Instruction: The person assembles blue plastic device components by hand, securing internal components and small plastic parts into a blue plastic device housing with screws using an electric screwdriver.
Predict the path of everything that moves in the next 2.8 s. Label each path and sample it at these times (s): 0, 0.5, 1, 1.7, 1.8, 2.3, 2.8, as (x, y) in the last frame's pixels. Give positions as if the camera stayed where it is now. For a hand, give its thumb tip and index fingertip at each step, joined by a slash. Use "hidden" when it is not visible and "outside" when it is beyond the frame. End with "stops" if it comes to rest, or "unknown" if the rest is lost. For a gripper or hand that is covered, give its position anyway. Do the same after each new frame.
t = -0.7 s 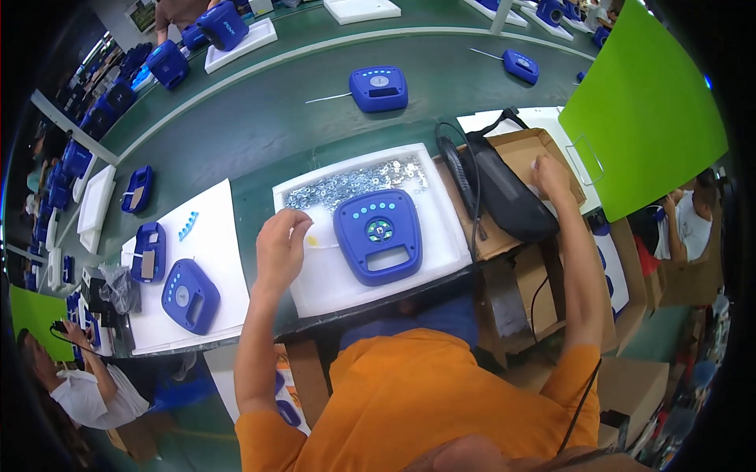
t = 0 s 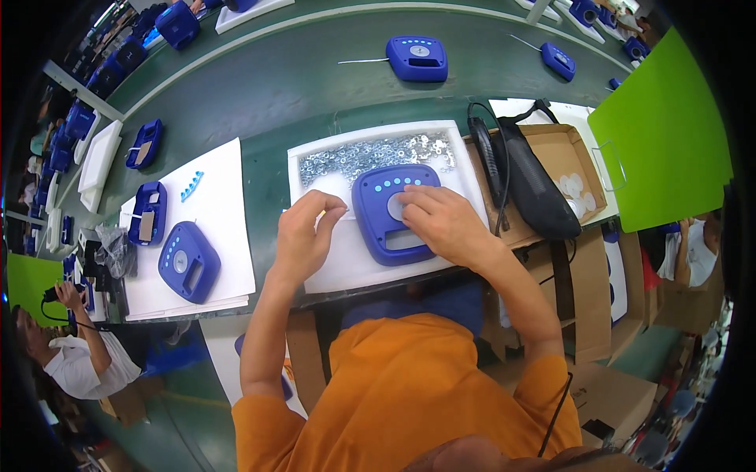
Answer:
small metal washer: hidden hidden (436, 157) (402, 207) (402, 207) (403, 206) hidden
small screw: (347, 209) (349, 211) (345, 216) (355, 214) (357, 212) (402, 202) hidden
left hand: (340, 209)/(337, 208) (341, 212)/(339, 210) (338, 215)/(336, 214) (348, 214)/(348, 212) (349, 213)/(349, 210) (390, 204)/(395, 200) (389, 217)/(398, 208)
right hand: (410, 221)/(411, 215) (440, 160)/(443, 157) (436, 157)/(440, 156) (413, 213)/(414, 210) (415, 216)/(414, 211) (426, 217)/(428, 212) (435, 224)/(438, 219)

